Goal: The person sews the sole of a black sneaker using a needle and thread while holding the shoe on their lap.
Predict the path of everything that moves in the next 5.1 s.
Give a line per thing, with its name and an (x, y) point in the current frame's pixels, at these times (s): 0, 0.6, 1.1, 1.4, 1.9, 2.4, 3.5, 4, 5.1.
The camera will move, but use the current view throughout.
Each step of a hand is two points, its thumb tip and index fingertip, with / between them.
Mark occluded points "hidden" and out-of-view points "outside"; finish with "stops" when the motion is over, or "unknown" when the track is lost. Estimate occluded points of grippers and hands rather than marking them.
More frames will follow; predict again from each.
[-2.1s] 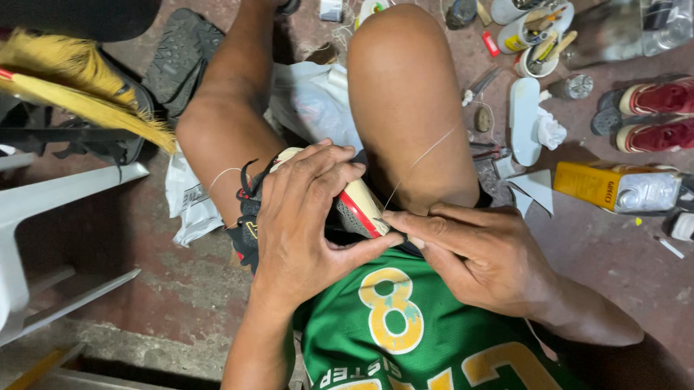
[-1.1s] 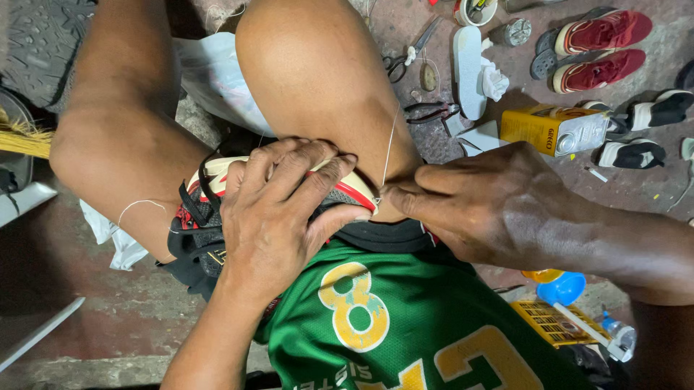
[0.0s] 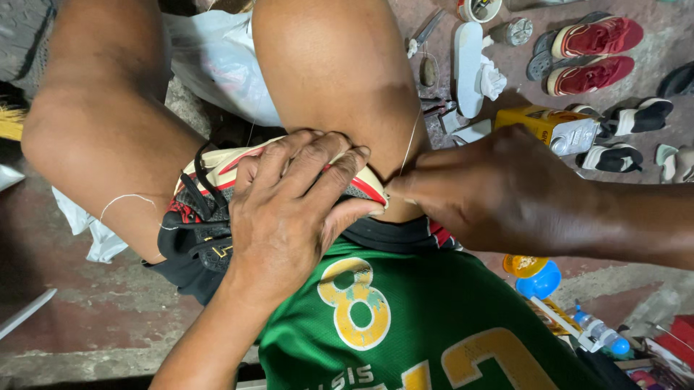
black sneaker with cream and red sole: (260, 195) (247, 203) (260, 195) (268, 196) (258, 195) (267, 191) (263, 185) stops
wooden-handled stitching awl: (390, 193) (390, 178) (406, 185) (401, 183) (405, 184) (404, 190) hidden hidden hidden
left hand: (374, 212)/(358, 150) (373, 222)/(352, 156) (235, 245)/(228, 246) (251, 265)/(250, 233) (260, 274)/(262, 199) (287, 242)/(292, 165) (262, 233)/(273, 159) (261, 229)/(274, 158) (262, 222)/(270, 157)
right hand: (435, 201)/(397, 191) (439, 220)/(402, 187) (425, 192)/(409, 180) (421, 187)/(405, 175) (416, 187)/(399, 176) (418, 184)/(401, 181) (418, 201)/(402, 199) (426, 208)/(427, 190) (411, 211)/(401, 196)

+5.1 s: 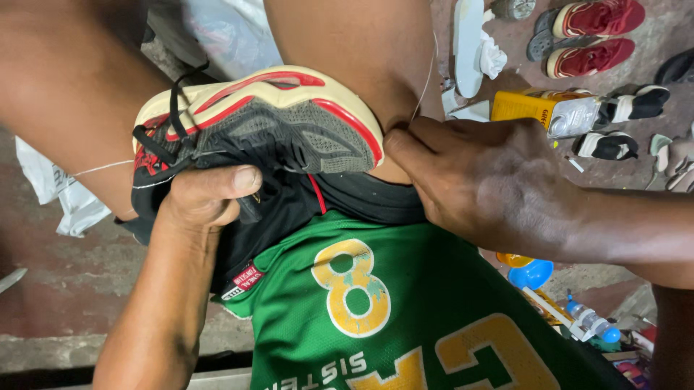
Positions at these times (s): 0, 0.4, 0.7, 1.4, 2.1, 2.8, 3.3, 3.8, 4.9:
black sneaker with cream and red sole: (255, 132) (252, 131) (249, 129) (245, 154) (228, 152) (233, 160) (254, 153) (241, 174) (283, 178)
wooden-handled stitching awl: hidden hidden hidden (394, 172) (468, 162) (468, 162) (468, 162) (468, 162) (447, 185)
white thread: (426, 87) (426, 87) (426, 87) (426, 87) (426, 87) (225, 188) (247, 203) (230, 246) (428, 144)
left hand: (253, 177)/(265, 106) (254, 176)/(263, 105) (258, 175)/(265, 108) (137, 232)/(184, 191) (148, 211)/(118, 176) (205, 216)/(191, 202) (224, 221)/(216, 206) (153, 288)/(169, 289) (256, 216)/(262, 178)
right hand: (421, 170)/(412, 152) (421, 174)/(396, 132) (404, 169)/(391, 137) (383, 201)/(381, 151) (247, 184)/(183, 137) (257, 191)/(200, 160) (282, 198)/(216, 160) (299, 192)/(241, 152) (455, 207)/(442, 155)

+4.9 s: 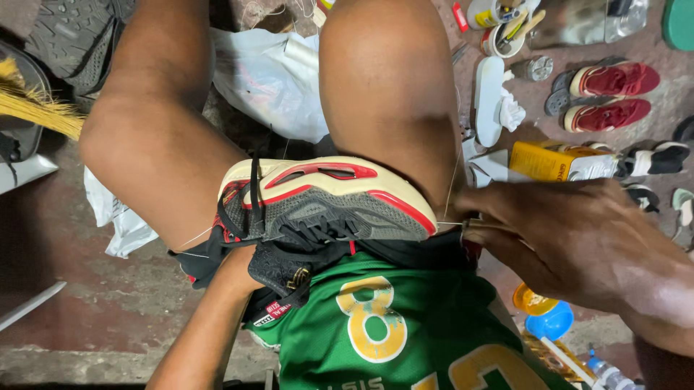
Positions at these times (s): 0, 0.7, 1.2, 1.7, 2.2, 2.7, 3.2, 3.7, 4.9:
black sneaker with cream and red sole: (317, 208) (309, 200) (314, 193) (316, 184) (317, 215) (321, 205) (323, 183) (314, 177) (293, 198)
wooden-handled stitching awl: (472, 225) (419, 208) hidden hidden hidden hidden (431, 175) hidden (452, 171)
white thread: (451, 184) (422, 187) (171, 240) (175, 243) (149, 263) (154, 259) (165, 252) (164, 250) (456, 182)
left hand: (292, 241)/(298, 207) (312, 213)/(319, 178) (315, 204)/(325, 169) (307, 228)/(313, 194) (328, 237)/(328, 201) (331, 229)/(331, 195) (330, 236)/(328, 202) (313, 221)/(304, 180) (267, 237)/(273, 207)
right hand: (478, 245)/(467, 198) (461, 229)/(436, 218) (429, 216)/(421, 210) (463, 185)/(456, 186) (434, 218)/(441, 193) (431, 206)/(449, 187) (421, 190)/(451, 165) (439, 188)/(431, 176) (439, 191)/(493, 158)

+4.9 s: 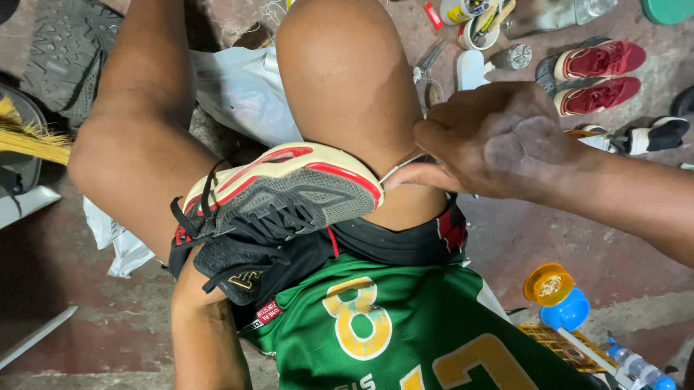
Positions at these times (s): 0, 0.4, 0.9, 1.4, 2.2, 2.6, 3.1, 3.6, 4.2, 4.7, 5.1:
black sneaker with cream and red sole: (276, 204) (266, 206) (249, 200) (249, 191) (262, 208) (262, 208) (262, 208) (262, 208) (267, 212) (262, 213) (261, 211)
wooden-handled stitching awl: (410, 163) hidden hidden hidden (477, 180) (469, 181) (460, 184) (451, 186) (418, 168) (405, 189) (397, 183)
white thread: (393, 173) (395, 170) (394, 172) (378, 161) (406, 211) (427, 211) (404, 210) (403, 188) (232, 264) (198, 268) (151, 269)
left hand: (250, 244)/(253, 215) (192, 282)/(186, 261) (396, 179)/(382, 151) (365, 162)/(363, 163) (419, 219)/(418, 133) (424, 222)/(418, 135) (424, 220)/(389, 117) (308, 234)/(297, 206) (215, 283)/(217, 288) (199, 276)/(184, 267) (108, 282)/(102, 330)
right hand: (405, 183)/(454, 144) (430, 171)/(470, 151) (422, 196)/(452, 172) (417, 254)/(421, 205) (428, 203)/(435, 195) (433, 152)/(442, 142) (560, 99)/(552, 73) (432, 213)/(413, 150) (384, 201)/(388, 139) (365, 213)/(369, 155) (356, 213)/(356, 162)

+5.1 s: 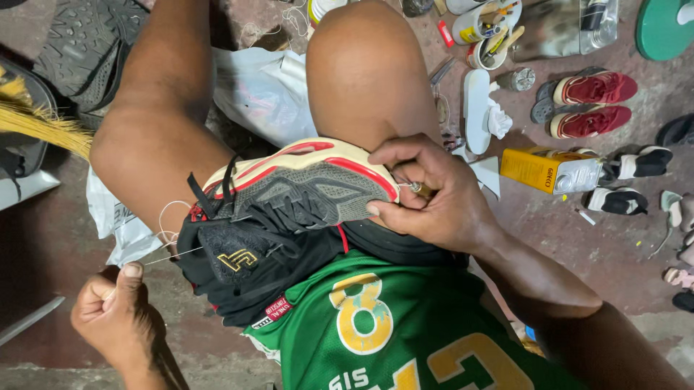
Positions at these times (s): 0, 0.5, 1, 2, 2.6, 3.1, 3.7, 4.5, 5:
black sneaker with cream and red sole: (291, 204) (289, 204) (295, 198) (292, 204) (292, 202) (277, 209) (292, 213) (318, 198) (319, 201)
wooden-handled stitching awl: (418, 187) (422, 181) (423, 192) (411, 200) (425, 191) (458, 188) (399, 179) (414, 210) (406, 213)
white thread: (171, 257) (181, 232) (174, 235) (364, 205) (370, 204) (403, 150) (180, 244) (416, 161) (416, 161)
left hand: (130, 266)/(121, 312) (106, 290)/(86, 294) (241, 256)/(230, 251) (232, 240)/(230, 238) (224, 235)/(228, 261) (253, 250)/(247, 249) (244, 274)/(242, 262) (394, 221)/(393, 169) (390, 220)/(385, 173)
right hand: (376, 213)/(380, 165) (380, 200)/(386, 150) (379, 214)/(384, 170) (379, 240)/(374, 154) (390, 239)/(396, 157) (436, 204)/(438, 216) (355, 179)/(375, 185) (436, 219)/(419, 200) (423, 221)/(401, 198)

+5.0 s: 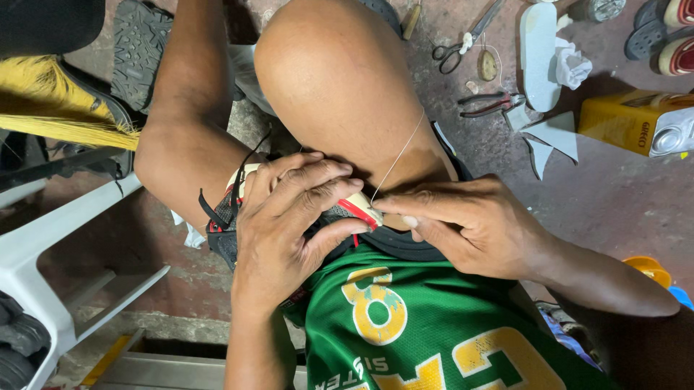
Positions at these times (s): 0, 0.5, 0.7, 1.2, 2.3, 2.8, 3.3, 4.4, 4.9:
black sneaker with cream and red sole: (293, 211) (282, 217) (284, 220) (287, 217) (294, 205) (276, 210) (264, 212) (258, 219) (276, 215)
wooden-handled stitching awl: (393, 216) (421, 207) (394, 203) (394, 220) (395, 201) hidden hidden hidden (373, 205)
left hand: (366, 227)/(352, 180) (351, 217)/(333, 173) (353, 226)/(340, 176) (362, 231)/(350, 181) (369, 228)/(352, 178) (364, 222)/(351, 173) (356, 221)/(346, 174) (351, 211)/(343, 167) (240, 240)/(211, 243)
right hand: (414, 222)/(384, 199) (394, 216)/(390, 192) (404, 210)/(388, 192) (415, 226)/(387, 205) (439, 242)/(379, 206) (427, 221)/(381, 193) (415, 203)/(378, 188) (379, 215)/(383, 197) (404, 221)/(396, 209)

